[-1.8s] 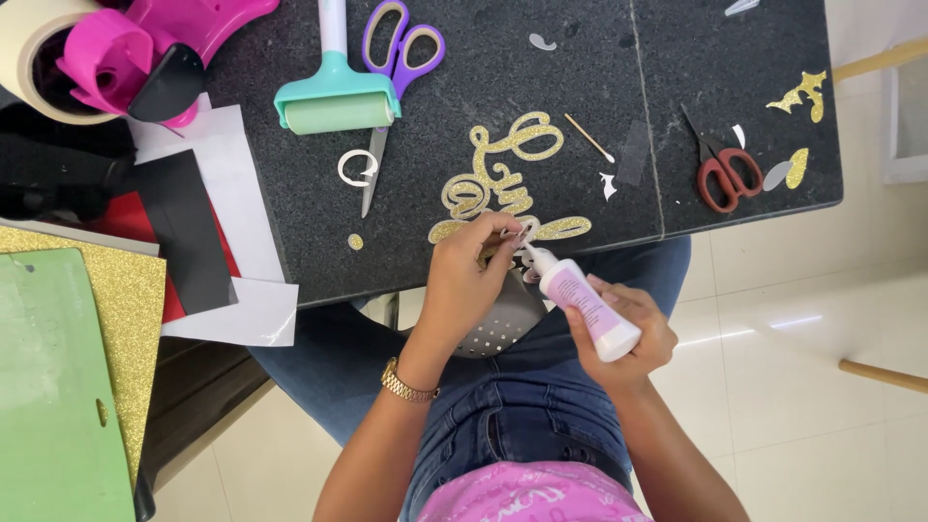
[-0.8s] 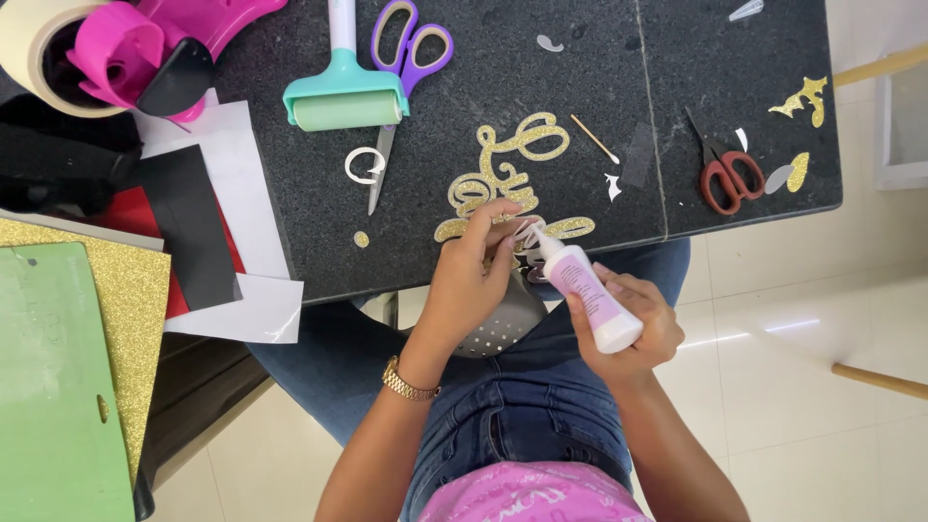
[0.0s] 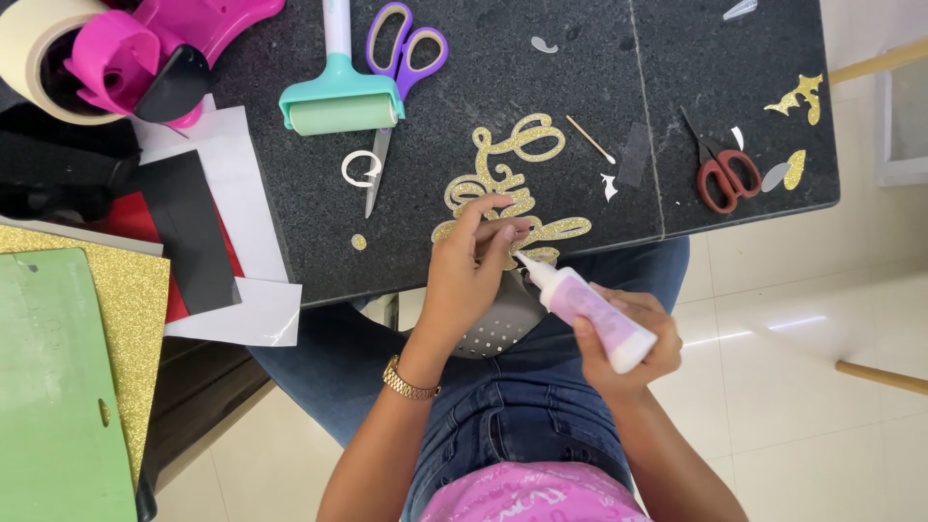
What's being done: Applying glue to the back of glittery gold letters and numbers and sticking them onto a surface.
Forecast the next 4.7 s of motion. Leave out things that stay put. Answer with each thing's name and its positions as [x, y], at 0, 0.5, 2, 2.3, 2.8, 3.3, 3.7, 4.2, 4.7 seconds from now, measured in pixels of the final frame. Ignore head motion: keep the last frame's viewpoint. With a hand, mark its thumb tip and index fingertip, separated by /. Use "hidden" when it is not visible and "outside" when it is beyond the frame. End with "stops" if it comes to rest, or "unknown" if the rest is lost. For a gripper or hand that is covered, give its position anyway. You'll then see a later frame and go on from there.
white glue bottle with pink label: [592, 315] [660, 278] [618, 402] [615, 404] [607, 403] [602, 408] [558, 451] [539, 453] [540, 453]
left hand: [509, 232]/[512, 203] [519, 252]/[485, 185] [637, 446]/[598, 395] [635, 440]/[581, 405] [625, 425]/[576, 408] [618, 422]/[557, 425] [576, 455]/[563, 447] [552, 454]/[547, 448] [560, 462]/[546, 457]
right hand: [569, 312]/[611, 313] [677, 298]/[681, 277] [652, 389]/[658, 356] [653, 389]/[661, 360] [644, 391]/[658, 368] [642, 384]/[650, 360] [565, 368]/[566, 350] [541, 392]/[539, 373] [548, 405]/[549, 386]

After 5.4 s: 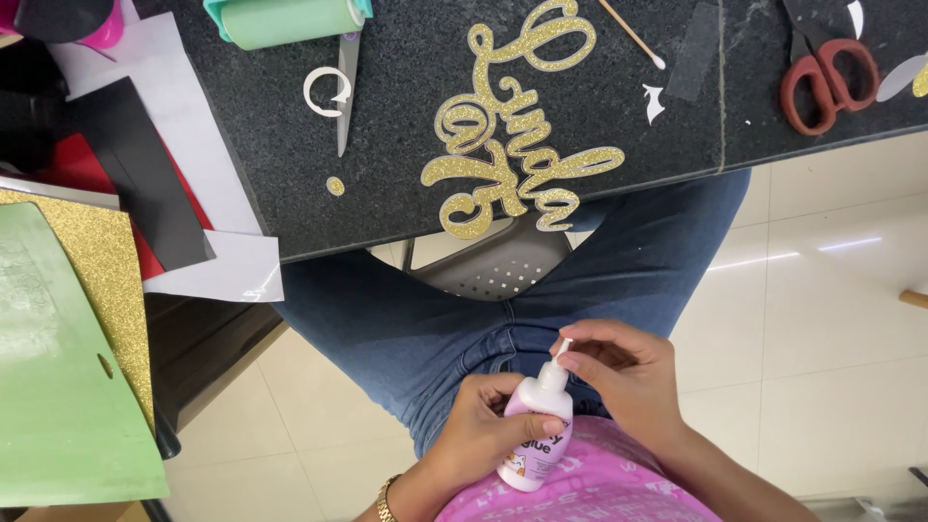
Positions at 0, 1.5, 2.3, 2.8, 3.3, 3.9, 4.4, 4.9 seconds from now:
white glue bottle with pink label: [536, 428] outside hidden hidden hidden hidden hidden hidden
left hand: [564, 427]/[545, 422] [551, 215]/[560, 192] [508, 157]/[517, 148] [502, 159]/[516, 148] [498, 160]/[515, 151] [515, 201]/[534, 168] [565, 220]/[569, 219] [533, 194]/[541, 180]
right hand: [561, 359]/[562, 337] [576, 265]/[584, 224] [501, 243]/[539, 160] [505, 254]/[532, 182] [480, 247]/[504, 174] [543, 251]/[578, 201] [627, 269]/[620, 215] [521, 286]/[554, 197]

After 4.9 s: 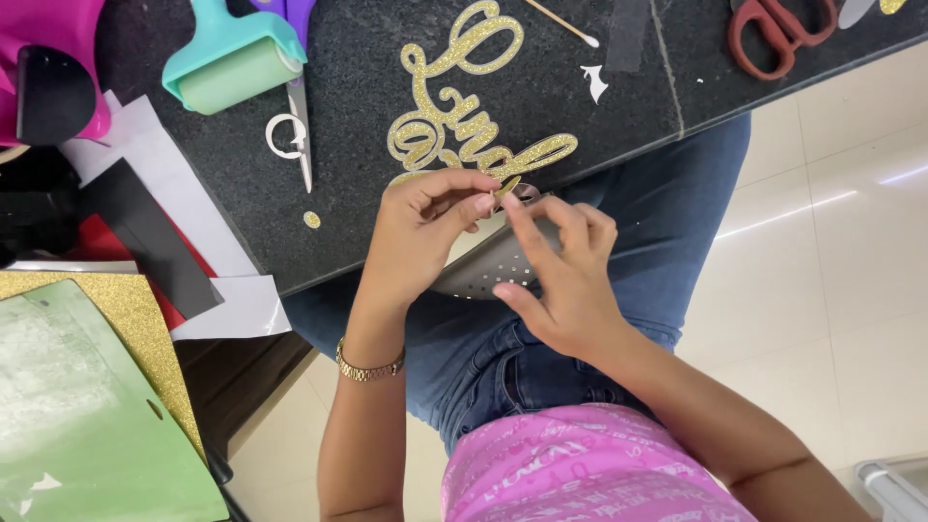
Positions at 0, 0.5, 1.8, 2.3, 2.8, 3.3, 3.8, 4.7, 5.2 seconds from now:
left hand: [491, 199]/[497, 183] [489, 204]/[491, 175] [477, 203]/[484, 185] [479, 187]/[485, 177] [483, 186]/[489, 184] [483, 189]/[489, 187] [487, 189]/[494, 186] [514, 241]/[493, 175] [520, 227]/[512, 188]
right hand: [491, 291]/[508, 199] [478, 282]/[498, 194] [471, 270]/[486, 192] [478, 268]/[480, 202] [496, 267]/[492, 222] [512, 261]/[521, 197] [489, 266]/[511, 180] [528, 332]/[517, 253] [604, 238]/[544, 197]

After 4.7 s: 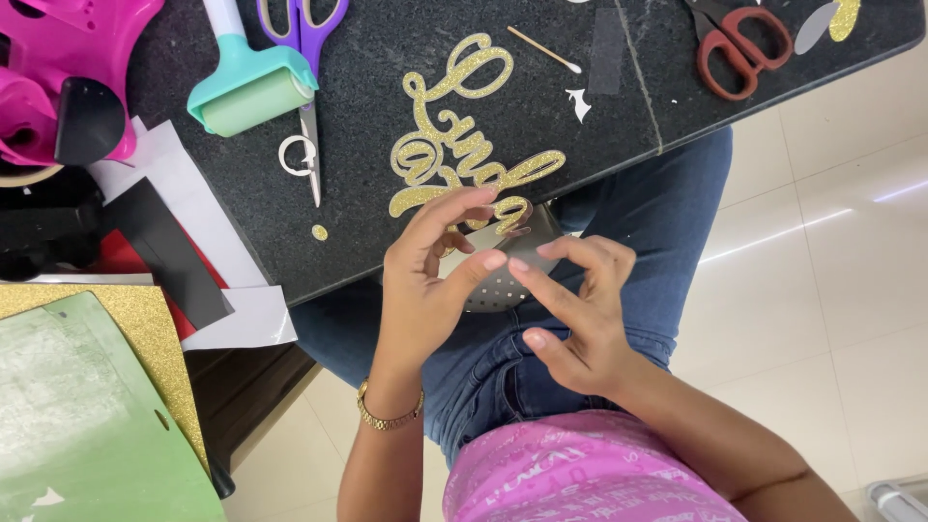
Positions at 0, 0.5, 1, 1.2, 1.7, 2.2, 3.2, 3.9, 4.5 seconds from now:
left hand: [509, 251]/[488, 191] [515, 240]/[507, 204] [512, 236]/[504, 198] [512, 237]/[509, 198] [513, 246]/[498, 199] [467, 317]/[450, 315] [417, 344]/[449, 363] [457, 379]/[440, 377] [436, 293]/[438, 279]
right hand: [523, 336]/[511, 263] [593, 250]/[537, 213] [578, 224]/[510, 201] [585, 224]/[512, 204] [622, 231]/[522, 212] [570, 373]/[583, 355] [540, 358]/[573, 384] [528, 344]/[537, 346] [574, 319]/[586, 328]

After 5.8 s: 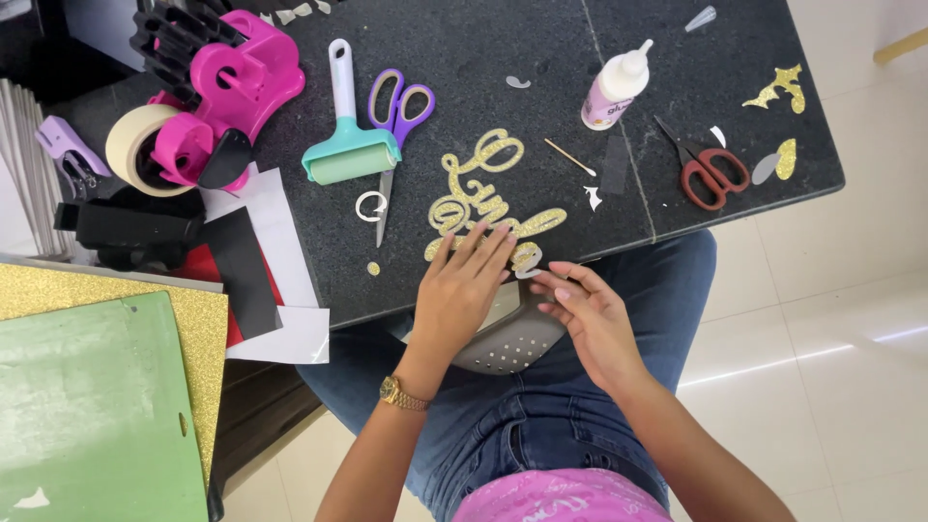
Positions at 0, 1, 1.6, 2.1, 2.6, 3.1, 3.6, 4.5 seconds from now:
gold glitter "Linda @75" cutout: [487, 207] [472, 189] [476, 186] [477, 186] [479, 185] [475, 186] [472, 186] [484, 200]
left hand: [510, 268]/[516, 235] [506, 272]/[519, 230] [500, 275]/[516, 230] [505, 289]/[522, 244] [508, 286]/[523, 245] [505, 284]/[519, 243] [503, 283]/[518, 246] [517, 195]/[482, 133]
right hand: [558, 291]/[550, 266] [530, 271]/[520, 250] [533, 271]/[521, 248] [534, 272]/[522, 249] [550, 273]/[541, 252] [538, 260]/[523, 247] [522, 249]/[522, 241] [531, 251]/[531, 240]

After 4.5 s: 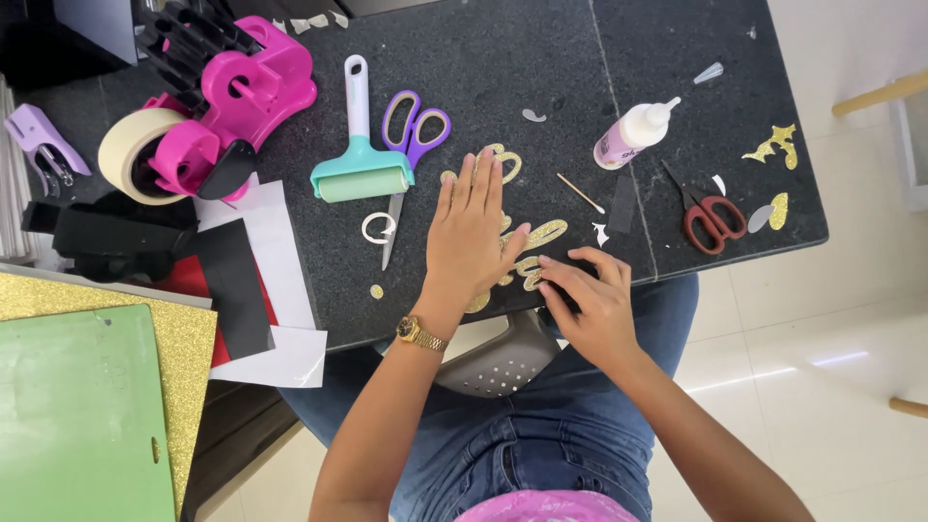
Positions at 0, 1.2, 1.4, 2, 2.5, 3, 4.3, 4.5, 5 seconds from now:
left hand: [528, 226]/[498, 162] [503, 223]/[502, 164] [519, 214]/[495, 160] [542, 278]/[525, 213] [509, 219]/[512, 164] stops
right hand: [541, 284]/[541, 273] [463, 283]/[470, 203] [578, 273]/[584, 193] [549, 320]/[551, 290] [482, 296]/[513, 228] [475, 298]/[512, 223] [476, 296]/[513, 223] [476, 296]/[511, 224] [478, 286]/[524, 218]

